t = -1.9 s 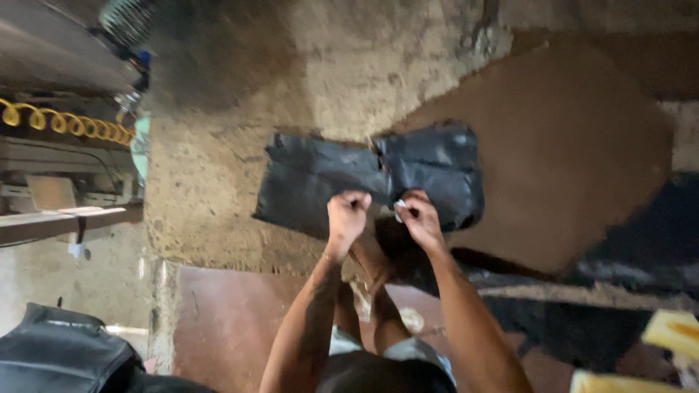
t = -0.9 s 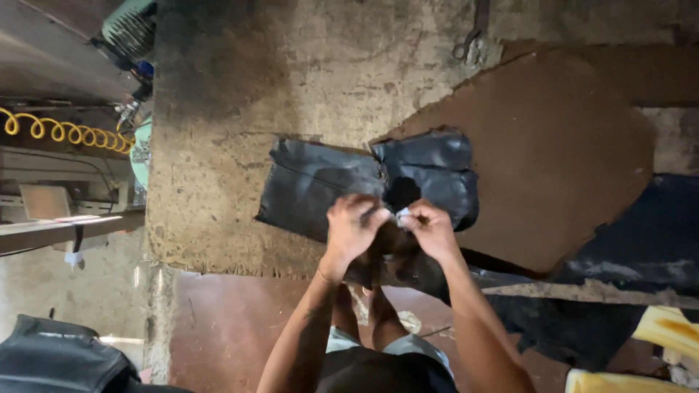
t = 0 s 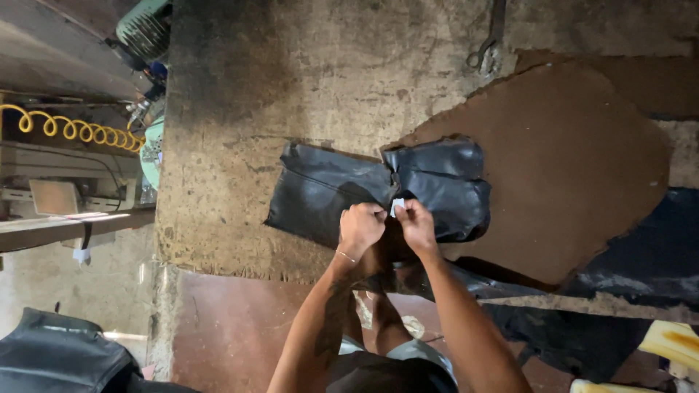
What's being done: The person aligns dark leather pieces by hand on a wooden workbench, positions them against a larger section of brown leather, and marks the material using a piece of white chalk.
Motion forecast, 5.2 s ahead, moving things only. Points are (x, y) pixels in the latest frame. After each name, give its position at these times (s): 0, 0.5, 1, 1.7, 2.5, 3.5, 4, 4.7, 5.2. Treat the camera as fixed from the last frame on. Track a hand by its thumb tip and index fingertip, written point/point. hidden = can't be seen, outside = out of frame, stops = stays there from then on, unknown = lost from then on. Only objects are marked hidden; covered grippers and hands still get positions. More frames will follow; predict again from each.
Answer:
small white chalk piece: (398, 205) (395, 208) (394, 209) (391, 209) (483, 211) (430, 206) (420, 213) (409, 216) (403, 213)
large stitched black leather piece: (415, 191) (416, 192) (418, 192) (414, 193) (435, 198) (450, 201) (445, 200) (441, 200) (438, 197)
curved black leather panel with brown backing: (308, 210) (307, 210) (305, 209) (301, 209) (311, 209) (335, 204) (334, 205) (331, 204) (327, 202)
left hand: (382, 214)/(384, 216) (379, 214)/(382, 213) (364, 213)/(371, 211) (360, 214)/(363, 211) (387, 219)/(387, 215) (407, 217)/(412, 217) (397, 219)/(403, 221) (380, 223)/(389, 221) (371, 219)/(375, 217)
right hand: (396, 205)/(399, 208) (395, 209)/(397, 214) (393, 211)/(396, 214) (390, 209)/(390, 208) (488, 211)/(494, 211) (434, 204)/(436, 206) (418, 212)/(422, 218) (408, 216)/(414, 220) (402, 214)/(407, 213)

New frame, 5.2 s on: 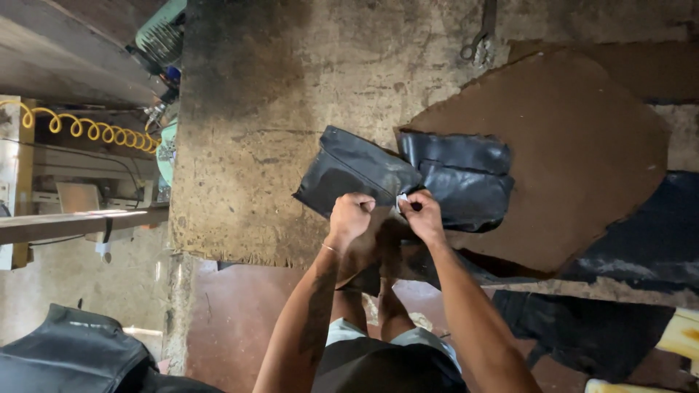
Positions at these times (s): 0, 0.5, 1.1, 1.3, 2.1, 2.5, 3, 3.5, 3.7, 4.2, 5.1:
small white chalk piece: (402, 200) (402, 204) (495, 201) (500, 196) (426, 208) (421, 210) (414, 213) (412, 210) (408, 216) (522, 228) (447, 215)
large stitched black leather piece: (436, 183) (434, 182) (442, 184) (439, 182) (451, 189) (446, 188) (444, 188) (444, 187) (444, 186) (451, 190) (467, 195)
curved black leather panel with brown backing: (328, 190) (325, 188) (335, 184) (334, 185) (353, 194) (351, 192) (348, 192) (347, 191) (345, 190) (345, 189) (367, 208)
left hand: (371, 206)/(374, 204) (370, 202)/(375, 199) (388, 211)/(394, 192) (389, 208)/(392, 190) (408, 213)/(414, 212) (403, 210)/(409, 211) (399, 210)/(405, 210) (390, 203)/(396, 203) (387, 200)/(395, 202) (401, 218)/(400, 196) (424, 222)/(429, 210)
right hand: (401, 201)/(406, 200) (399, 207)/(403, 206) (496, 199)/(501, 202) (501, 196)/(507, 198) (425, 208)/(428, 208) (419, 212)/(421, 214) (414, 216)/(416, 215) (411, 211)/(414, 209) (408, 219)/(408, 213) (524, 222)/(527, 232) (444, 217)/(452, 213)

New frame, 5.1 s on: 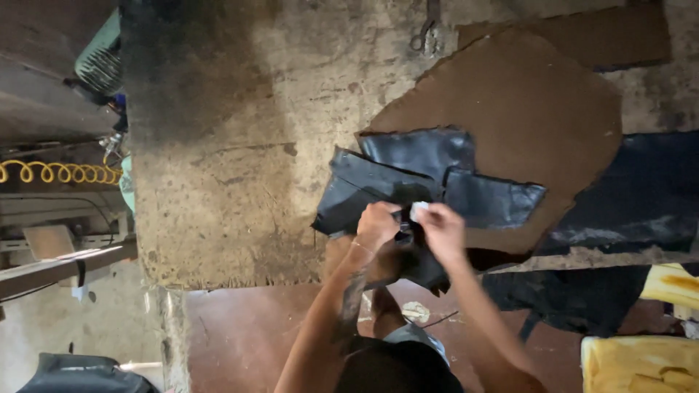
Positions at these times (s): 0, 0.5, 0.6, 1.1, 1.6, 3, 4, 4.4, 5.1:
small white chalk piece: (418, 210) (409, 210) (406, 209) (402, 207) (404, 211) (378, 203) (455, 201) (510, 206) (398, 211)
large stitched black leather piece: (437, 186) (437, 188) (436, 187) (436, 188) (430, 189) (433, 187) (433, 186) (437, 185) (456, 187)
curved black leather panel with brown backing: (341, 213) (340, 215) (339, 214) (332, 220) (349, 259) (344, 267) (346, 261) (351, 259) (332, 254)
left hand: (398, 219)/(402, 206) (392, 214)/(394, 210) (390, 214)/(393, 210) (376, 210)/(379, 204) (345, 201)/(348, 198) (352, 208)/(356, 207) (361, 208)/(363, 196) (356, 210)/(366, 202) (383, 214)/(387, 217)
right hand: (416, 212)/(423, 207) (408, 213)/(412, 215) (409, 213)/(410, 216) (400, 208)/(402, 211) (401, 215)/(406, 213) (377, 203)/(380, 204) (470, 201)/(472, 207) (512, 205)/(519, 210) (397, 211)/(398, 213)

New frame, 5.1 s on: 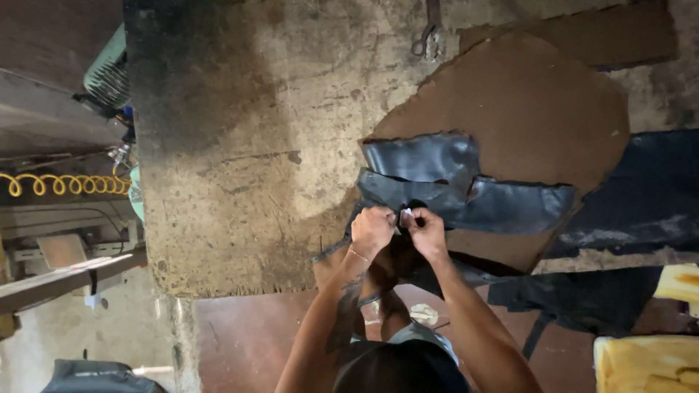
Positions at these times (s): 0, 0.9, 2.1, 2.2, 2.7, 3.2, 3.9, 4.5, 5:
small white chalk piece: (405, 216) (405, 209) (402, 202) (394, 203) (383, 206) (382, 209) (374, 206) (376, 210) (422, 204)
curved black leather panel with brown backing: (341, 260) (354, 273) (327, 261) (326, 262) (354, 269) (352, 271) (349, 268) (338, 269) (352, 276)
left hand: (391, 219)/(394, 222) (368, 219)/(373, 218) (387, 226)/(376, 199) (369, 216)/(375, 203) (365, 212)/(371, 208) (343, 212)/(354, 215) (354, 213)/(360, 209) (343, 223)/(347, 215) (363, 218)/(359, 216)
right hand: (405, 216)/(406, 218) (406, 209)/(409, 210) (404, 201)/(405, 203) (396, 203)/(398, 205) (383, 205)/(386, 210) (381, 212)/(382, 213) (373, 206)/(375, 211) (377, 209)/(380, 208) (422, 205)/(426, 201)

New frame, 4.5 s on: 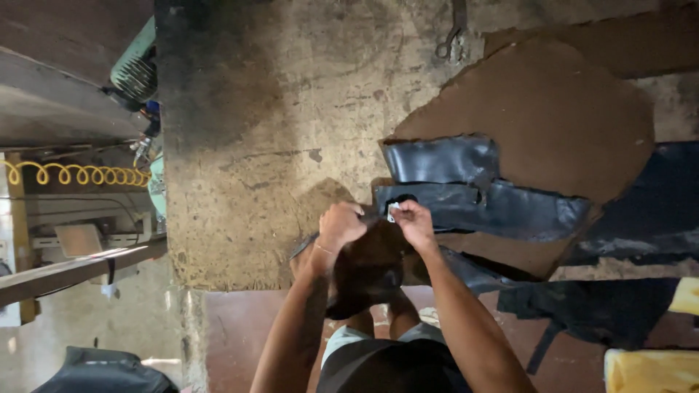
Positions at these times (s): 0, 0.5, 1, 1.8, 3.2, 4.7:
small white chalk piece: (393, 211) (441, 205) (385, 228) (380, 232) (375, 238) (359, 237)
large stitched black leather piece: (478, 198) (481, 198) (470, 202) (468, 204) (469, 203) (457, 203)
curved black leather panel with brown backing: (356, 267) (369, 275) (377, 280) (379, 273) (373, 271) (364, 272)
left hand: (363, 222)/(366, 214) (381, 218)/(377, 216) (374, 239)/(373, 237) (368, 238)/(368, 235) (362, 241)/(361, 238) (347, 244)/(346, 240)
right hand: (394, 210)/(397, 208) (441, 206)/(445, 203) (381, 229)/(385, 225) (376, 233)/(383, 232) (373, 238)/(379, 236) (357, 237)/(359, 232)

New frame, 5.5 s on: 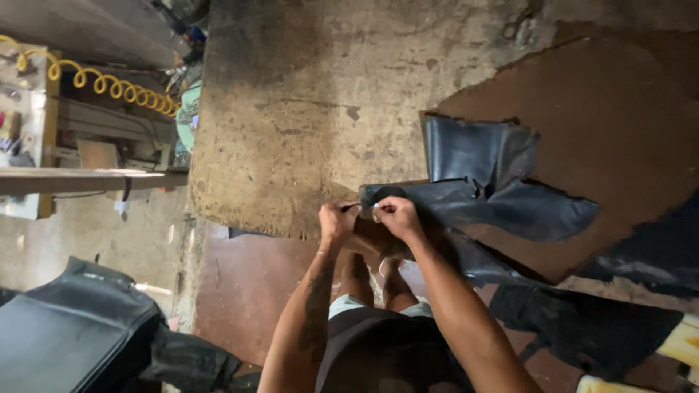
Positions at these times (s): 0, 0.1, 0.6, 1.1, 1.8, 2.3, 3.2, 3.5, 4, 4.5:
small white chalk piece: (377, 210) (380, 206) (373, 205) (365, 203) (364, 207) (391, 195) hidden hidden (444, 232) (547, 243)
curved black leather panel with brown backing: (374, 238) (374, 236) (369, 237) (369, 238) (365, 238) (315, 223) (343, 274) (373, 234) (322, 198) (332, 182)
left hand: (358, 204)/(355, 201) (356, 206)/(353, 205) (358, 208)/(358, 205) (357, 213)/(357, 209) (353, 214)/(352, 210) (300, 190)/(299, 187) (386, 189)/(404, 174) (393, 207)/(398, 188) (314, 174)/(323, 157) (300, 157)/(284, 127)
right hand: (374, 212)/(375, 206) (379, 208)/(382, 201) (368, 211)/(368, 207) (364, 200)/(368, 195) (363, 206)/(367, 201) (390, 191)/(392, 185) (403, 274)/(411, 269) (367, 235)/(374, 234) (441, 237)/(447, 234) (548, 239)/(548, 257)

